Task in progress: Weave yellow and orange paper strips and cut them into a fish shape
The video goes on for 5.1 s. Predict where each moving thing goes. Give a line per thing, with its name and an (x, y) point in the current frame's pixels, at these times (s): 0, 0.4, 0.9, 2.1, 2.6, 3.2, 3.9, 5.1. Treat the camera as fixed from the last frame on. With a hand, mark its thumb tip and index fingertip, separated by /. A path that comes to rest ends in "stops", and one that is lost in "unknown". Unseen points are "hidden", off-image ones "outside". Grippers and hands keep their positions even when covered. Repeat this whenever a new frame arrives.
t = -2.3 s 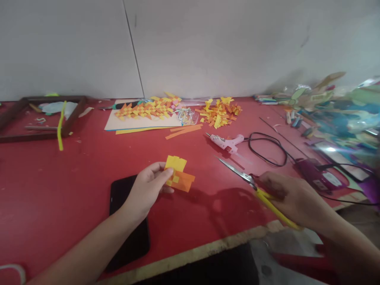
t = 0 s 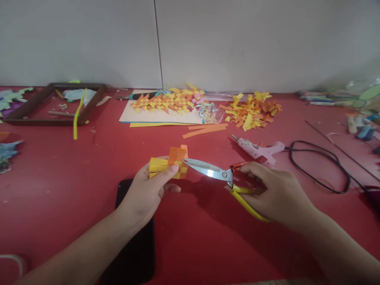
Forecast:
left hand: (180, 165)/(178, 160) (179, 163)/(175, 168) (182, 168)/(174, 164) (174, 159)/(173, 168) (173, 161)/(173, 168) (173, 161)/(173, 168) (176, 163)/(175, 166) (177, 166)/(176, 167)

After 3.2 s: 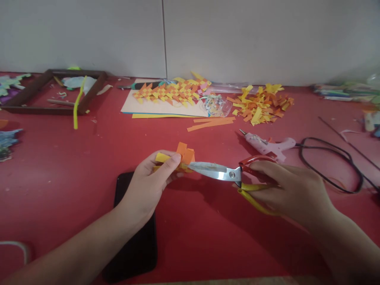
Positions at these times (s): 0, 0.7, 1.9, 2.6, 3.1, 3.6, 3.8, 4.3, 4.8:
woven yellow and orange paper piece: (180, 159) (181, 158) (182, 159) (182, 159) (179, 155) (189, 167) (200, 182) (200, 184) (203, 187)
scissors with yellow and red handles: (237, 175) (237, 173) (237, 175) (238, 175) (245, 167) (257, 155) (249, 161) (239, 153) (252, 162)
left hand: (179, 154)/(178, 162) (182, 157)/(180, 160) (183, 159)/(181, 160) (184, 159)/(182, 161) (183, 159)/(175, 152) (190, 164)/(185, 160) (204, 180)/(200, 171) (204, 180)/(196, 169) (200, 179)/(197, 180)
right hand: (244, 177)/(251, 172) (243, 177)/(250, 168) (241, 179)/(253, 171) (241, 180)/(253, 172) (242, 174)/(259, 168) (240, 176)/(252, 171) (227, 190)/(237, 179) (222, 170)/(234, 167) (229, 185)/(242, 169)

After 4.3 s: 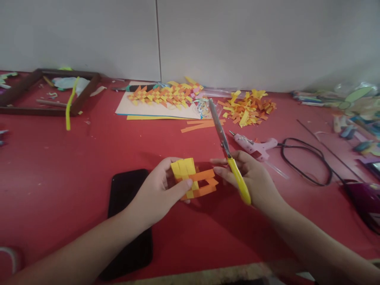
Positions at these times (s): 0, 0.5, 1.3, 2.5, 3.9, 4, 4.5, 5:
woven yellow and orange paper piece: (192, 181) (195, 184) (196, 181) (205, 200) (204, 197) (203, 193) (188, 168) (185, 165)
scissors with yellow and red handles: (227, 152) (239, 160) (230, 152) (239, 160) (251, 159) (252, 155) (234, 170) (234, 170)
left hand: (196, 177)/(189, 168) (193, 176)/(190, 177) (191, 173)/(184, 168) (199, 191)/(194, 183) (200, 198)/(202, 193) (200, 192)/(198, 185) (186, 167)/(179, 164) (180, 168)/(179, 172)
right hand: (213, 168)/(224, 165) (218, 181)/(231, 167) (217, 167)/(230, 162) (213, 181)/(221, 173) (218, 178)/(222, 172) (225, 174)/(234, 167) (233, 179)/(244, 166) (244, 169)/(246, 163)

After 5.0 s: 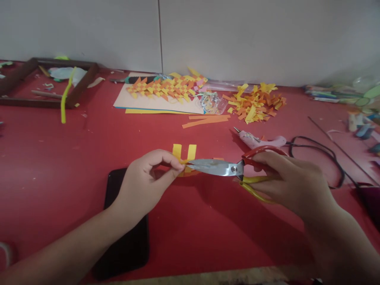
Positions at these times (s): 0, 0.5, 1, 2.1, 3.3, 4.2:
left hand: (180, 166)/(179, 170) (182, 160)/(169, 143) (182, 162)/(170, 147) (187, 164)/(171, 148) (186, 167)/(172, 151) (182, 163)/(171, 150)
right hand: (249, 168)/(252, 162) (235, 181)/(249, 167) (234, 181)/(248, 167) (236, 182)/(250, 171) (234, 185)/(248, 171) (237, 178)/(253, 168)

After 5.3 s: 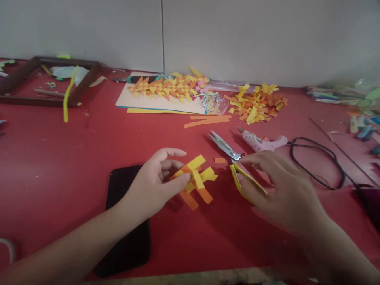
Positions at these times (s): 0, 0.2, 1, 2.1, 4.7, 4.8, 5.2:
woven yellow and orange paper piece: (193, 180) (199, 190) (200, 203) (177, 151) (189, 165) (190, 171) (181, 167)
scissors with yellow and red handles: (235, 157) (237, 158) (237, 158) (237, 158) hidden hidden (246, 157)
small yellow paper offcut: (208, 174) (216, 186) hidden (216, 163) hidden hidden hidden
left hand: (191, 174)/(183, 159) (197, 185)/(191, 164) (200, 184)/(201, 171) (167, 148)/(163, 138) (187, 168)/(177, 164) (188, 171)/(179, 169) (182, 158)/(170, 162)
right hand: (239, 176)/(239, 165) (217, 188)/(217, 175) (211, 201)/(203, 197) (218, 160)/(220, 162) unknown

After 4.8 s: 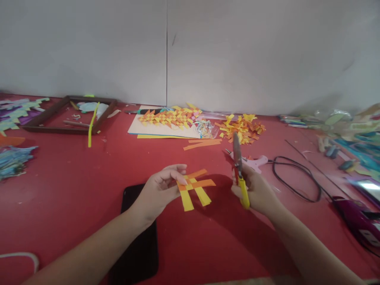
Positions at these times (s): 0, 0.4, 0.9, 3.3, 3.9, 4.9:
woven yellow and orange paper piece: (191, 186) (184, 182) (177, 177) (174, 171) stops
scissors with yellow and red handles: hidden (233, 174) (228, 184) hidden hidden (228, 205)
left hand: (189, 186)/(182, 184) (185, 175)/(175, 179) (182, 173)/(178, 170) (178, 167)/(173, 173) stops

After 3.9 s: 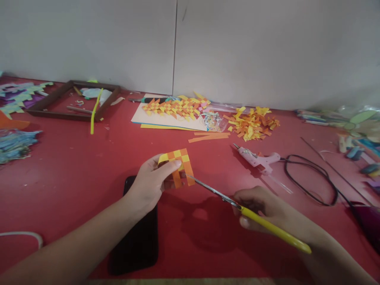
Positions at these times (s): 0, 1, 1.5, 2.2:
woven yellow and orange paper piece: (178, 164) (178, 164) (175, 161) (176, 153)
scissors with yellow and red handles: hidden (234, 202) (235, 199) (236, 182)
left hand: (183, 160)/(178, 164) (184, 160)/(177, 163) (179, 157)/(173, 160) (172, 153)/(167, 159)

